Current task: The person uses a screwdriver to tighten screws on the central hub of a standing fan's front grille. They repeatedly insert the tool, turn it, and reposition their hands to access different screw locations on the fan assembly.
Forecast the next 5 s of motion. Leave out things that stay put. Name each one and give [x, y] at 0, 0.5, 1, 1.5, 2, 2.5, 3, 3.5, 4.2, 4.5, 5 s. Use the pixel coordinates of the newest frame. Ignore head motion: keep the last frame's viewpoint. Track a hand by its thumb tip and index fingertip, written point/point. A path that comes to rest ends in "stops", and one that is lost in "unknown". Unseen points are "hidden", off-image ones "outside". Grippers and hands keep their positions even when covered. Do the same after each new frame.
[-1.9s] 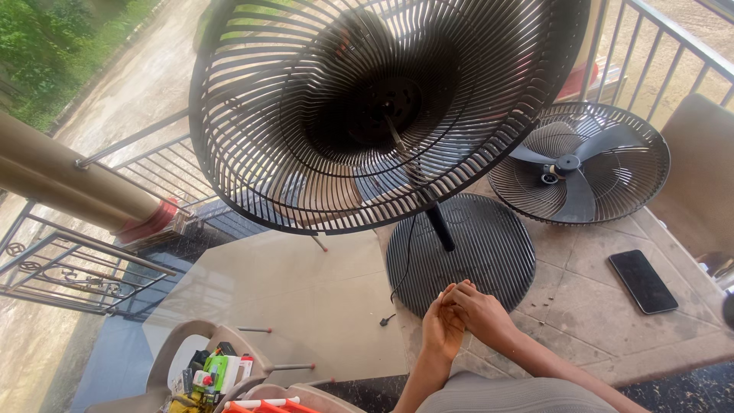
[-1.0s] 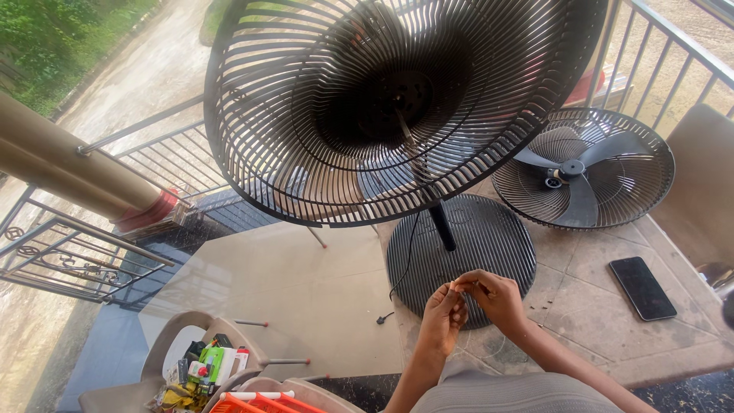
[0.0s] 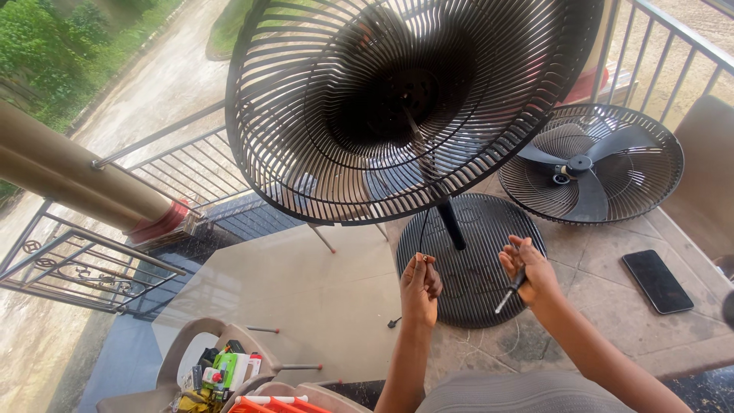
black-handled screwdriver: [513, 288] [550, 344] [492, 258] [472, 266] [465, 268] [428, 194] [403, 164] [402, 157] stops
small screw: [421, 255] [387, 224] [388, 227] [427, 248] [428, 245] [402, 163] [373, 131] stops
left hand: [416, 256]/[433, 262] [385, 227]/[396, 228] [399, 230]/[408, 235] [419, 243]/[426, 248] [422, 241]/[430, 245] [396, 164]/[408, 163] [368, 135]/[387, 127] [369, 131]/[386, 124] [369, 133]/[386, 125] [370, 131]/[387, 125] [369, 145]/[382, 135]
right hand: [527, 240]/[512, 238] [533, 317]/[534, 331] [505, 273]/[485, 248] [482, 283]/[470, 256] [476, 281]/[463, 260] [434, 210]/[431, 194] [405, 175]/[408, 157] [404, 168]/[407, 151] stops

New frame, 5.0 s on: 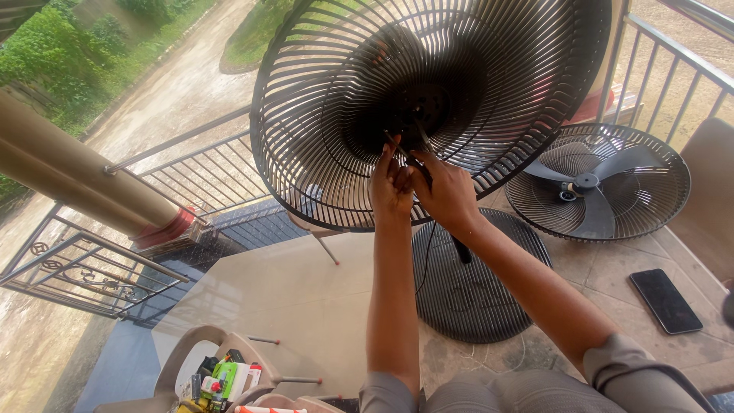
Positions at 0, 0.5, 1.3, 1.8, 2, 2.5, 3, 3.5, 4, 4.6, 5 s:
black-handled screwdriver: [411, 162] [411, 162] [410, 163] [407, 164] [408, 164] [409, 164] [410, 164] [519, 234] [554, 329] [545, 328] [536, 295]
left hand: [382, 149]/[395, 139] [388, 154]/[386, 140] [386, 148]/[383, 137] [386, 148]/[379, 136] [386, 150]/[379, 137] [387, 152]/[381, 138] [389, 154]/[380, 138] [408, 259]/[412, 252] [515, 355]/[512, 354] [500, 348]/[500, 349] [515, 314]/[506, 301]
right hand: [414, 168]/[417, 152] [412, 170]/[416, 152] [410, 173]/[414, 156] [411, 174]/[413, 154] [410, 174]/[412, 151] [410, 173]/[414, 152] [410, 169]/[414, 152] [518, 242]/[518, 232] [541, 328]/[538, 322] [541, 331]/[543, 324] [526, 299]/[525, 297]

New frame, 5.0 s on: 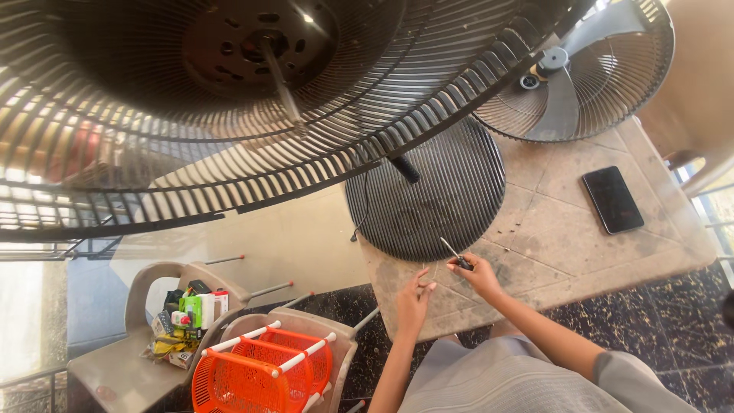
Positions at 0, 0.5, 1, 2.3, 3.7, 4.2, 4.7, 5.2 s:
black-handled screwdriver: [460, 259] [429, 242] [325, 257] [214, 135] [205, 118] [209, 116] [218, 121] [206, 135]
black standing fan with round grille: [264, 45] [264, 45] [264, 45] [246, 65] [205, 59] [191, 98] stops
small screw: hidden [406, 250] [299, 259] hidden hidden hidden hidden hidden
left hand: [433, 286]/[426, 271] [405, 255]/[403, 248] [295, 260]/[304, 253] [25, 225]/[10, 222] outside outside [172, 153]/[159, 126] [197, 161]/[180, 134]
right hand: [449, 266]/[449, 261] [416, 254]/[414, 248] [306, 269]/[307, 257] [190, 135]/[197, 119] [174, 121]/[187, 116] [172, 119]/[193, 118] [198, 133]/[200, 124] [180, 139]/[188, 134]

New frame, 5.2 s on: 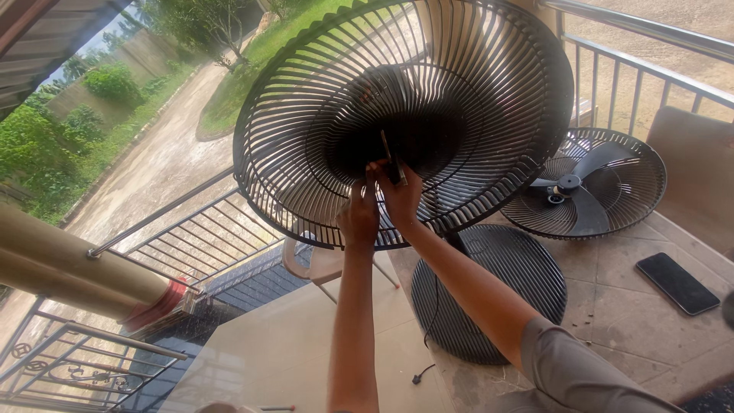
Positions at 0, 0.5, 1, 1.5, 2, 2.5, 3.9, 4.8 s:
black-handled screwdriver: [391, 164] [390, 178] [390, 198] [390, 195] [389, 195] [388, 195] [394, 187] [384, 181]
left hand: [366, 192]/[368, 169] [369, 192]/[366, 166] [365, 191]/[365, 168] [365, 182]/[365, 164] [366, 181]/[363, 162] [365, 178]/[364, 161] [278, 208]/[275, 200] [278, 209]/[273, 206]
right hand: [376, 167]/[379, 165] [388, 187]/[392, 170] [388, 204]/[386, 184] [389, 200]/[385, 178] [386, 199]/[384, 179] [386, 200]/[383, 178] [397, 194]/[400, 184] [391, 202]/[386, 194]

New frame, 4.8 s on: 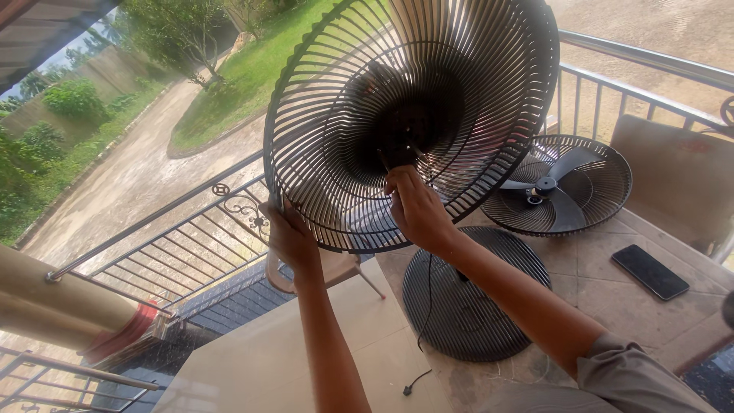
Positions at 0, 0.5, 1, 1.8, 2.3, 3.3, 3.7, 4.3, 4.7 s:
black-handled screwdriver: [390, 174] [395, 189] [408, 177] [402, 181] [402, 187] [402, 186] [391, 189] [386, 193] [385, 195]
left hand: [286, 204]/[280, 202] [286, 210]/[280, 206] [287, 211]/[280, 206] [290, 212]/[279, 204] [290, 214]/[279, 205] [290, 213]/[272, 202] [295, 210]/[278, 206] [309, 242]/[307, 245] [373, 203]/[395, 200]
right hand: [396, 195]/[392, 186] [398, 203]/[388, 185] [400, 183]/[418, 176] [406, 206]/[404, 186] [405, 213]/[415, 197] [398, 209]/[426, 212] [401, 204]/[401, 229] [396, 210]/[389, 229] [395, 213]/[392, 231]

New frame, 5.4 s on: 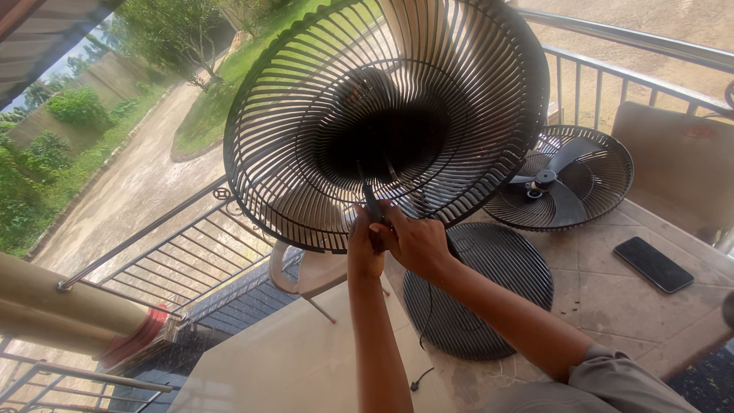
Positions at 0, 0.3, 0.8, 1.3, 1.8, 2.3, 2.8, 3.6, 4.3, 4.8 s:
black-handled screwdriver: [372, 202] [362, 202] [360, 209] [361, 210] [366, 216] [351, 209] [345, 206] [347, 203] [379, 278] [472, 268]
black standing fan with round grille: [384, 138] [384, 138] [384, 138] [384, 138] [370, 160] [363, 160] [369, 149] [378, 145] [381, 143] [376, 149]
left hand: [358, 209]/[382, 209] [353, 211]/[368, 208] [349, 218]/[371, 210] [351, 215]/[370, 215] [361, 217]/[371, 231] [360, 215]/[356, 219] [351, 209]/[341, 228] [354, 212]/[339, 221] [383, 284]/[383, 284] [470, 282]/[465, 275]
right hand: [377, 228]/[391, 222] [372, 229]/[381, 219] [363, 235]/[382, 238] [465, 176]/[484, 162] [531, 138]/[549, 111] [528, 127]/[553, 97] [534, 122]/[556, 91] [536, 123]/[561, 94] [527, 106]/[546, 56] [467, 267]/[454, 282]

